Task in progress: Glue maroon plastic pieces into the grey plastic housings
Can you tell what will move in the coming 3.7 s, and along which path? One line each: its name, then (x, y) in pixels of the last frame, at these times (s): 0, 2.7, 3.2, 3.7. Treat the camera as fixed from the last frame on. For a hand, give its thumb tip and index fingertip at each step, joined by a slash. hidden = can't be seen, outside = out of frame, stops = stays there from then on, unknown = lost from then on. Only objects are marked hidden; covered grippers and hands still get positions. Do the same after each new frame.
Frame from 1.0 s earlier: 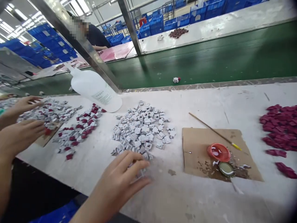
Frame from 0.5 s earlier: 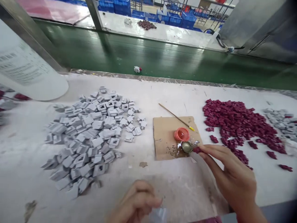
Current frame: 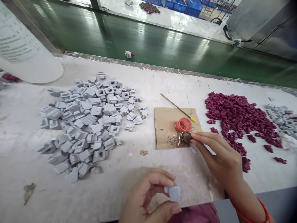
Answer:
grey plastic housing: hidden (145, 108) (155, 176) (171, 184)
maroon plastic piece: hidden hidden (207, 143) (189, 138)

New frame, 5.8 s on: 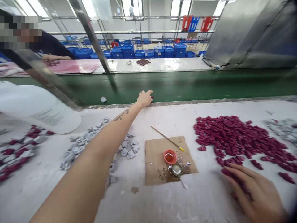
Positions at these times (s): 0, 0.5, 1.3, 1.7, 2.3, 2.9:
maroon plastic piece: (152, 97) (142, 101) stops
grey plastic housing: hidden (132, 149) hidden outside outside (112, 215)
maroon plastic piece: (227, 172) (206, 171) (176, 171) (178, 172) (180, 190) outside
left hand: (155, 98)/(153, 93) (122, 161)/(131, 161) outside/(130, 220) outside outside/(157, 220) outside/(158, 216)

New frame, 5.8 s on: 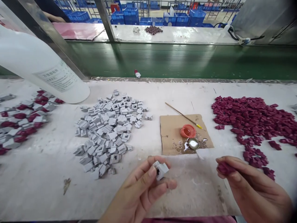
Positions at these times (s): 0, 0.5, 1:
maroon plastic piece: (226, 168) (203, 147) (196, 145)
right hand: (227, 173)/(227, 161) (213, 152)/(202, 146) (204, 151)/(195, 145)

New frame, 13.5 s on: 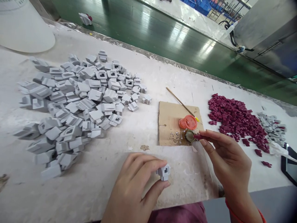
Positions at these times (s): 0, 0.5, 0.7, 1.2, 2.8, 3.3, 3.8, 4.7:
grey plastic housing: (164, 172) (164, 171) (163, 172) (161, 172) (175, 32) stops
maroon plastic piece: (198, 136) (199, 147) (186, 169) (173, 171) (180, 34) stops
grey plastic housing: hidden hidden hidden hidden hidden hidden (175, 186) (169, 180)
maroon plastic piece: hidden hidden hidden hidden hidden (244, 171) (201, 139) (181, 185)
left hand: (164, 178)/(166, 167) (166, 173)/(166, 165) (167, 172)/(167, 166) (164, 172)/(167, 167) (132, 107)/(138, 109) unknown
right hand: (201, 142)/(206, 132) (201, 156)/(204, 156) (191, 176)/(195, 181) (178, 183)/(178, 193) unknown

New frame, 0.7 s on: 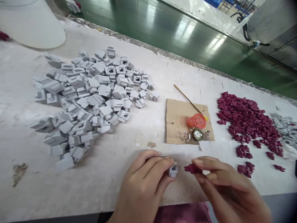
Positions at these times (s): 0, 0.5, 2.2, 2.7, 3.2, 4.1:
grey plastic housing: (173, 170) (170, 170) (187, 25) stops
maroon plastic piece: (192, 168) (179, 169) (193, 26) stops
grey plastic housing: hidden hidden hidden hidden (183, 184) (176, 178)
maroon plastic piece: hidden hidden hidden (260, 173) (211, 138) (190, 184)
left hand: (175, 170)/(175, 164) (172, 170)/(175, 165) (140, 104)/(146, 106) unknown
right hand: (200, 176)/(205, 181) (186, 182)/(187, 192) unknown

